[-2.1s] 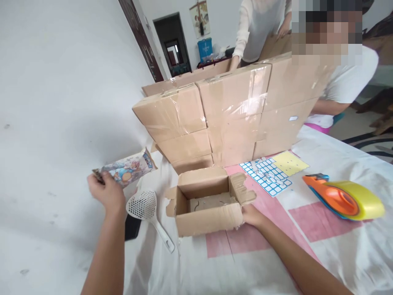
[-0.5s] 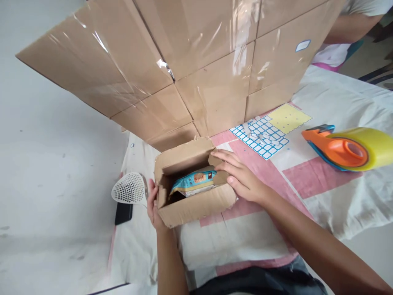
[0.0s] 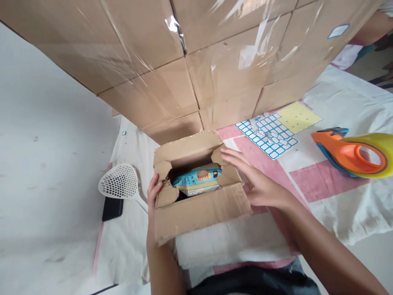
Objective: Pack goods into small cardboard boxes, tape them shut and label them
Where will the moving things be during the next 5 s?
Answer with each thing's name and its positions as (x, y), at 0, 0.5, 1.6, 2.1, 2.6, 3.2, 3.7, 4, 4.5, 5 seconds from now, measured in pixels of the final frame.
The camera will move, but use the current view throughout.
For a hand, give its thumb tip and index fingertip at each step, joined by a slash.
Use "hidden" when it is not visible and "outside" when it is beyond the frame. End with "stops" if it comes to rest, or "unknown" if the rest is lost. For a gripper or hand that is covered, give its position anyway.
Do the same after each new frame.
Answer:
small cardboard box with tape-covered flaps: (198, 187) (192, 171) (194, 182) (193, 181) (193, 182) stops
orange and blue tape dispenser with yellow roll: (356, 153) (356, 153) (356, 153) (356, 153) (356, 153) (356, 153) (360, 155) (354, 152) (308, 170) (286, 194)
left hand: (171, 200)/(161, 184) (159, 189)/(146, 163) (162, 185)/(157, 169) (163, 186)/(157, 170) (145, 183)/(161, 165) (128, 190)/(145, 170) (227, 244)/(227, 236) (236, 227)/(239, 221) (253, 228)/(250, 209) (291, 259)/(266, 215)
right hand: (231, 192)/(221, 160) (228, 178)/(233, 140) (235, 185)/(218, 158) (230, 179)/(216, 160) (240, 193)/(226, 153) (247, 159)/(239, 142) (329, 155)/(340, 146) (349, 146)/(357, 149) (332, 182)/(328, 164) (312, 191)/(298, 183)

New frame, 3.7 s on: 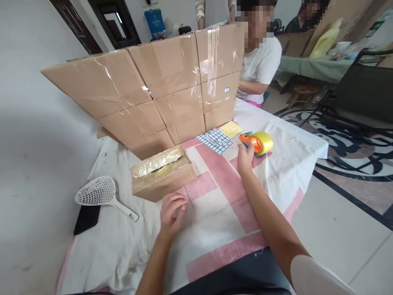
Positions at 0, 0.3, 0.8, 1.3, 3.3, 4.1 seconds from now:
orange and blue tape dispenser with yellow roll: (257, 143) (256, 143) (222, 149) (214, 163) (220, 160) (215, 167)
left hand: (184, 203)/(185, 201) (193, 197)/(197, 195) (198, 187)/(197, 178) (215, 194)/(202, 175) (212, 209)/(210, 200) (215, 193)/(216, 178)
right hand: (239, 144)/(245, 139) (247, 138)/(252, 140) (221, 147)/(220, 140) (214, 152)/(212, 152) (234, 140)/(218, 148) (221, 147)/(209, 160)

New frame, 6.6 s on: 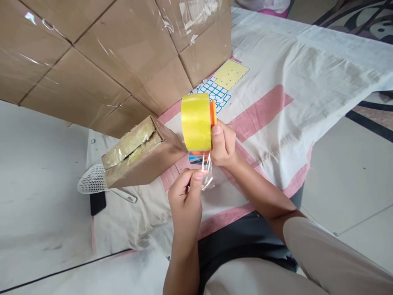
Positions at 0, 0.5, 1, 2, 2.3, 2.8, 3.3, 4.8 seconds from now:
orange and blue tape dispenser with yellow roll: (198, 129) hidden hidden (192, 163) (196, 161) (192, 160) (201, 152) (205, 145)
strip of clear tape: (205, 174) (207, 179) (206, 176) (209, 196) (206, 198) (206, 196) (207, 195) (185, 190)
left hand: (198, 171)/(207, 173) (205, 182)/(214, 188) (207, 179)/(206, 195) (208, 192)/(208, 197) (210, 194)/(207, 200) (206, 193)/(202, 205) (201, 194)/(206, 201) (178, 183)/(184, 193)

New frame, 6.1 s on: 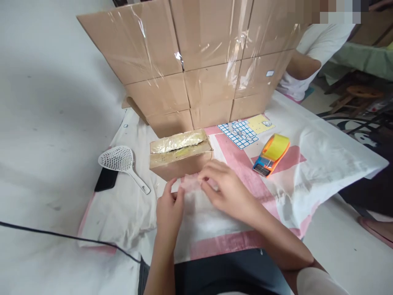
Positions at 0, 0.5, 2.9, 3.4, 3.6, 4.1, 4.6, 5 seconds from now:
small cardboard box with tape-covered flaps: (181, 154) (181, 154) (312, 117) (284, 98) stops
strip of clear tape: (190, 183) (159, 156) hidden hidden hidden hidden hidden hidden
small open cardboard box with plain flaps: hidden hidden hidden hidden hidden hidden (133, 97) (125, 100)
left hand: (182, 186)/(179, 182) (160, 171)/(156, 161) (193, 170)/(183, 160) unknown
right hand: (203, 180)/(201, 187) (157, 149)/(161, 154) (312, 129)/(348, 113) (280, 107)/(305, 91) unknown

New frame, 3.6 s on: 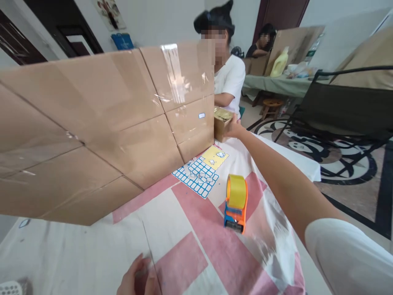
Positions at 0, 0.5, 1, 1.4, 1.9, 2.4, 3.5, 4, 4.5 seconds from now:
small open cardboard box with plain flaps: hidden hidden (12, 187) outside outside outside outside outside outside
red snack packet: hidden hidden hidden hidden (28, 205) (69, 186) (20, 212) (26, 203) outside

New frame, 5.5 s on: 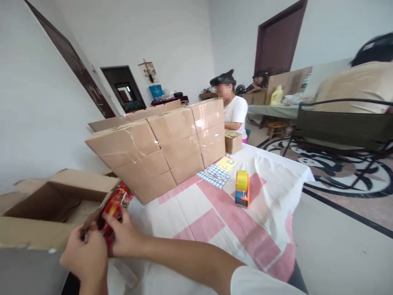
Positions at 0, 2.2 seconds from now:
small open cardboard box with plain flaps: (55, 215) (204, 263)
left hand: (95, 223)/(95, 222) (166, 239)/(166, 257)

